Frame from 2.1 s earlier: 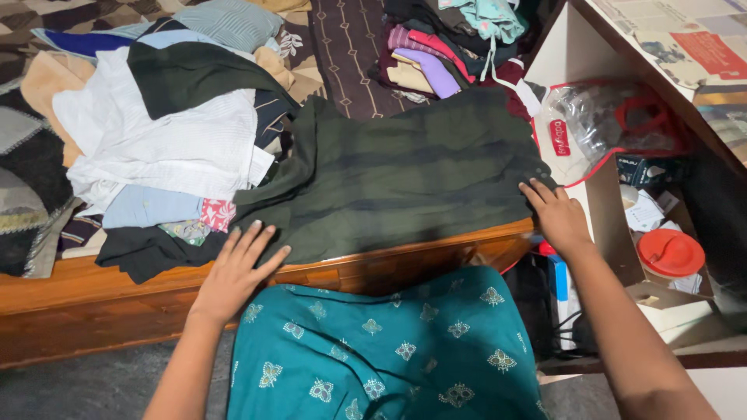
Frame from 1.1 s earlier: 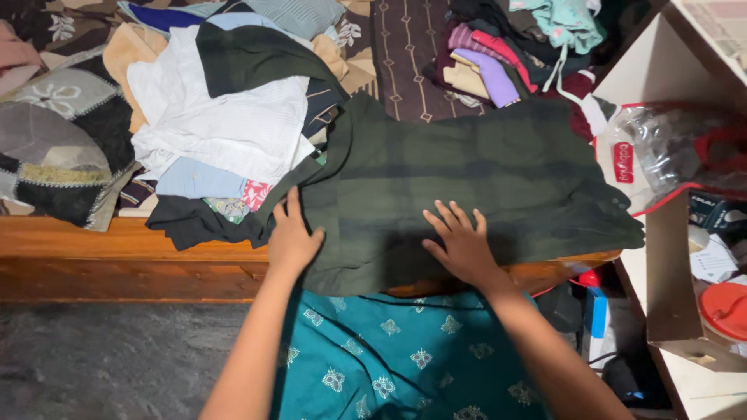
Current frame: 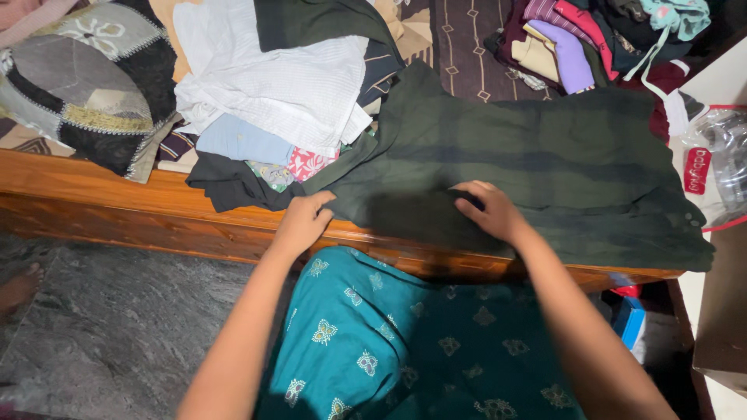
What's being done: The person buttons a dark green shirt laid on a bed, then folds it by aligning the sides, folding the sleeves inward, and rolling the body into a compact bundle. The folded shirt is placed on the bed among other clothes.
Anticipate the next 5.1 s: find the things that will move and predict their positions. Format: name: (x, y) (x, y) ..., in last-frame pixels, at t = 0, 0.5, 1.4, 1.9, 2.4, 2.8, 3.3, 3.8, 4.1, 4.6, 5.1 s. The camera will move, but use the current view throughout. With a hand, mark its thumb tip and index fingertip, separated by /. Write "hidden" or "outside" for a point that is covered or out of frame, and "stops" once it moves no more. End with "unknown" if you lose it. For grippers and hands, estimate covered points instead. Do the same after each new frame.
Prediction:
dark green plaid shirt: (504, 173) (503, 166) (510, 165) (513, 171) (509, 171) (510, 165) (510, 168) (513, 174) (514, 172) (522, 173) (515, 174)
left hand: (330, 213)/(333, 200) (348, 199)/(332, 193) (348, 193)/(332, 190) (347, 196)/(325, 194) (349, 195)/(326, 193) (353, 197)/(329, 192) (418, 233)/(412, 195) (382, 233)/(372, 194) stops
right hand: (457, 205)/(454, 190) (555, 224)/(558, 211) (569, 196)/(571, 193) (580, 200)/(590, 211) (615, 219)/(640, 205) (628, 204)/(676, 182) (480, 242)/(491, 210) (603, 210)/(626, 186) (599, 166)/(595, 151) (668, 237)/(676, 232) (670, 253)/(683, 237)

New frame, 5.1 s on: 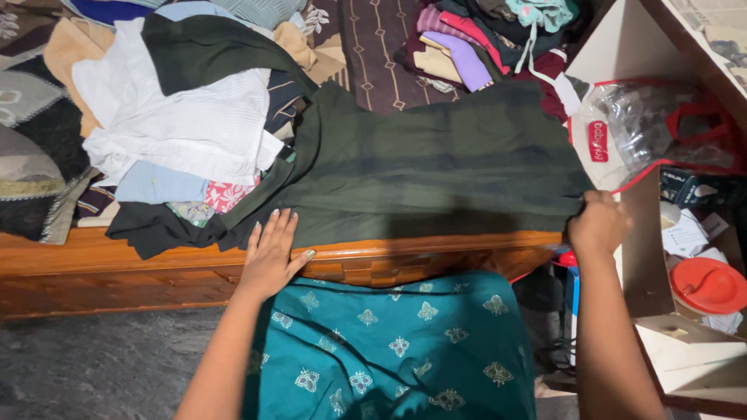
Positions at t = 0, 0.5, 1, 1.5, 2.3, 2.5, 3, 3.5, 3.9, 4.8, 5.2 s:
dark green plaid shirt: (426, 170) (419, 168) (405, 173) (402, 170) (415, 176) (416, 178) (412, 200) (420, 193) (429, 195) (417, 200) (419, 194)
left hand: (311, 253)/(292, 214) (310, 250)/(293, 214) (243, 234)/(218, 228) (230, 231)/(216, 230) (383, 162)/(365, 141) (388, 170)/(368, 147) (387, 183)/(365, 158) (353, 137)/(378, 112) (333, 132)/(337, 116) (359, 195)/(351, 186) (365, 194)/(356, 185)
right hand: (580, 214)/(587, 197) (365, 238)/(376, 194) (435, 225)/(446, 197) (435, 228)/(444, 198) (440, 198)/(445, 199) (451, 187)/(454, 188) (493, 108)/(489, 107) (515, 113)/(511, 98) (546, 132)/(544, 114) (555, 170)/(552, 168) (407, 173)/(411, 159)

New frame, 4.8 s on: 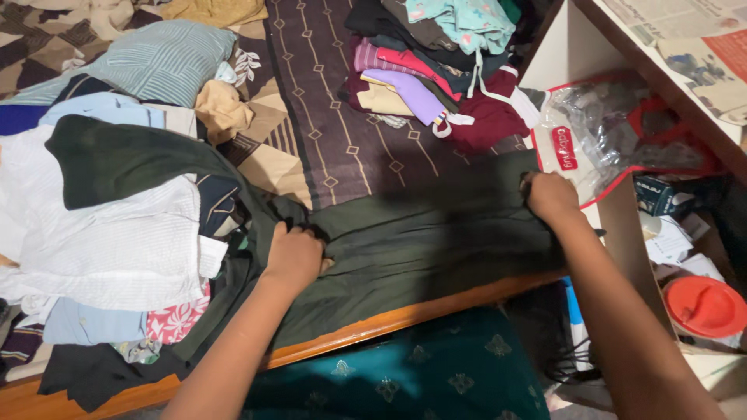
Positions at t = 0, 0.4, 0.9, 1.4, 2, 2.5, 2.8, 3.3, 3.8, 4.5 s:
dark green plaid shirt: (391, 251) (392, 246) (384, 249) (395, 239) (389, 247) (396, 243) (402, 241) (390, 245) (404, 243) (407, 238)
left hand: (325, 262)/(314, 251) (332, 259)/(320, 249) (334, 261)/(325, 255) (331, 261)/(328, 241) (325, 250)/(333, 249) (288, 217)/(281, 173) (266, 202)/(278, 195) (264, 231)/(257, 230) (266, 223)/(261, 213) (272, 244)/(265, 216)
right hand: (533, 191)/(528, 188) (375, 226)/(377, 204) (479, 175)/(497, 153) (189, 161)/(202, 138) (494, 208)/(485, 197) (479, 254)/(482, 242) (479, 251)/(480, 244) (476, 251)/(473, 236) (482, 255)/(482, 242) (541, 164)/(549, 152)

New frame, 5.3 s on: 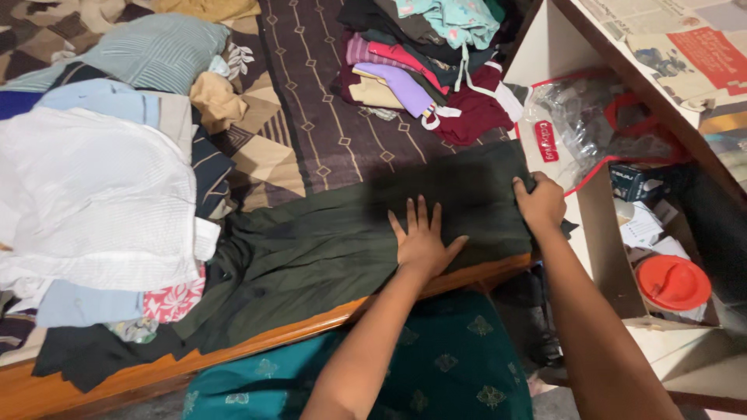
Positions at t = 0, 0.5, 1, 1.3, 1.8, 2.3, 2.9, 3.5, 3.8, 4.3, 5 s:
dark green plaid shirt: (368, 239) (334, 248) (323, 252) (328, 249) (319, 250) (324, 242) (410, 231) (421, 231) (421, 231) (419, 230) (415, 233)
left hand: (467, 237)/(437, 199) (452, 247)/(436, 213) (448, 239)/(441, 210) (442, 235)/(434, 206) (418, 277)/(410, 264) (380, 274)/(349, 238) (333, 228)/(318, 211) (331, 206)/(319, 201) (324, 209)/(322, 198) (301, 192)/(306, 189) (308, 206)/(298, 197)
right hand: (515, 180)/(531, 176) (385, 199)/(386, 181) (375, 217)/(373, 195) (381, 229)/(382, 205) (396, 238)/(377, 201) (421, 199)/(435, 194) (518, 207)/(520, 195) (525, 210)/(540, 194) (527, 211)/(541, 196) stops

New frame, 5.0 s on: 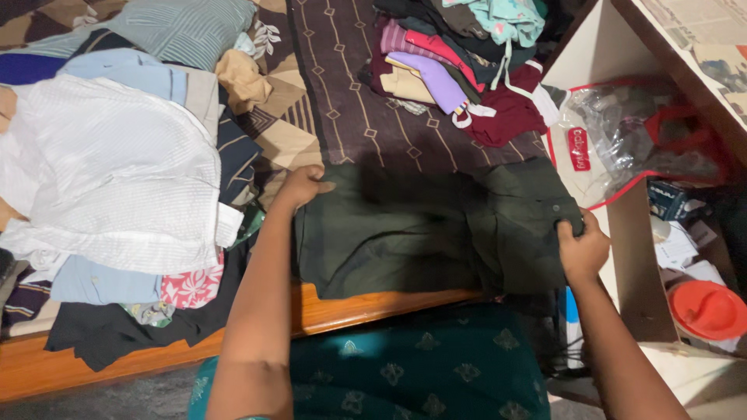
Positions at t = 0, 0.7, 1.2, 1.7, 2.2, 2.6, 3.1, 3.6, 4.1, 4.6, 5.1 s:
dark green plaid shirt: (438, 231) (431, 233) (432, 225) (365, 227) (364, 232) (362, 230) (362, 233) (362, 228) (365, 222) (370, 141) (390, 255)
left hand: (328, 191)/(318, 180) (512, 269)/(502, 222) (461, 242)/(458, 213) (317, 216)/(289, 202) (342, 252)/(322, 213) (339, 294)/(354, 262) (362, 288)/(368, 273) (382, 256)/(383, 238) (377, 262)/(383, 238) (424, 246)/(398, 213) (350, 310)/(350, 304)
right hand: (563, 221)/(576, 210) (556, 216)/(569, 208) (555, 201)/(553, 180) (315, 288)/(313, 241) (403, 299)/(398, 256) (418, 288)/(406, 265) (390, 280)/(381, 268) (386, 290)/(384, 288) (418, 205)/(413, 203) (406, 191)/(394, 119) (424, 308)/(393, 285)

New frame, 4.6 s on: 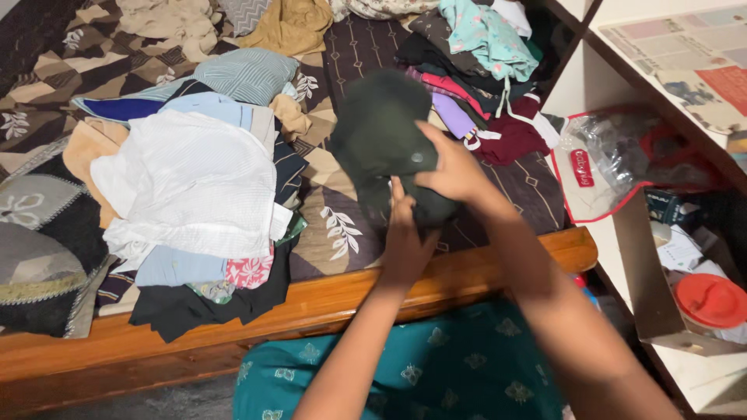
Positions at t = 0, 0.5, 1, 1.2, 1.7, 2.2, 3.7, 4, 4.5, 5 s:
dark green plaid shirt: (391, 149) (409, 242) stops
left hand: (435, 231)/(413, 202) (378, 288)/(377, 286) (366, 217)/(346, 215) (370, 200)/(366, 199) (363, 209)/(355, 202) (339, 241)/(342, 247) (391, 273)/(379, 263) (393, 284)/(378, 261) (362, 254)/(356, 264) (362, 229)/(343, 212)
right hand: (418, 183)/(407, 132) (438, 287)/(412, 265) (463, 236)/(471, 225) (454, 222)/(459, 209) (473, 228)/(479, 209) (479, 247)/(482, 250) (433, 286)/(433, 265) (435, 280)/(443, 263) (463, 271)/(461, 280) (470, 229)/(487, 214)

